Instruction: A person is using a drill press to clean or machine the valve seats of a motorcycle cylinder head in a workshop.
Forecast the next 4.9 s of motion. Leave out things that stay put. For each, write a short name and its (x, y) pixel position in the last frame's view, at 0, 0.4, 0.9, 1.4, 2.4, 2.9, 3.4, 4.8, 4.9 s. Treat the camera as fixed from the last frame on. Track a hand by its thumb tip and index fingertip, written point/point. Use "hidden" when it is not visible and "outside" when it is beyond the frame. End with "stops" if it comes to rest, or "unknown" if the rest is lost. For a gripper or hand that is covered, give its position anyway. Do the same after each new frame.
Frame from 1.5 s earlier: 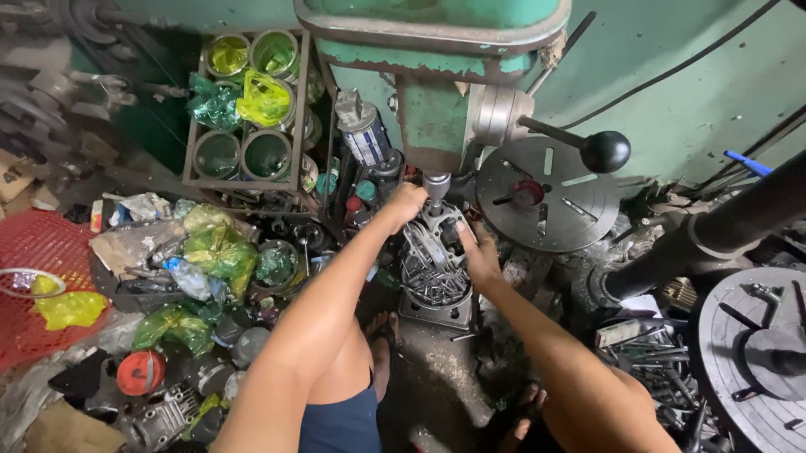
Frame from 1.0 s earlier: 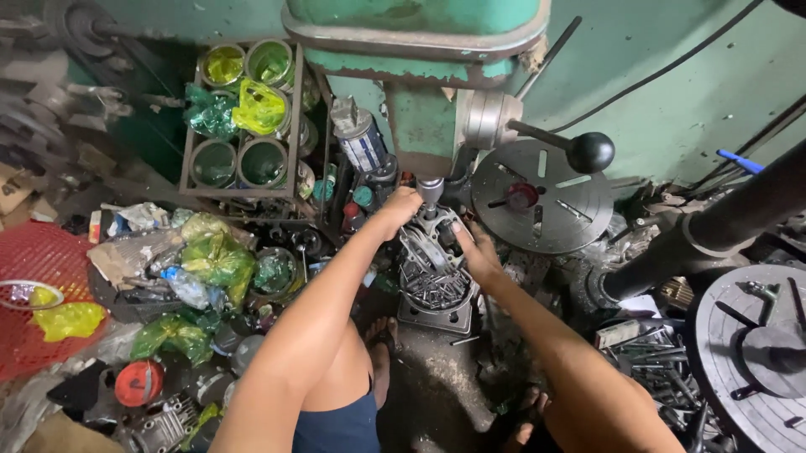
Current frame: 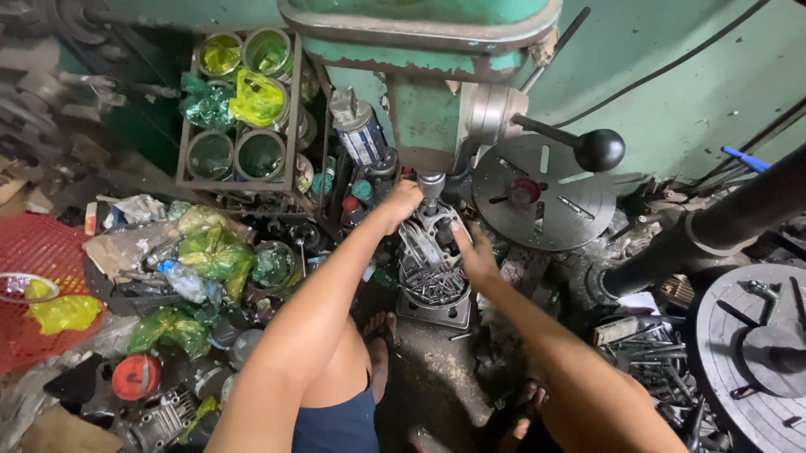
right hand: (449, 225)/(470, 228) (453, 221)/(469, 221) (456, 226)/(472, 226) (452, 227)/(470, 227) (456, 225)/(472, 224) (452, 223)/(473, 224) (449, 215)/(459, 212) (451, 220)/(466, 218) (453, 218)/(468, 217)

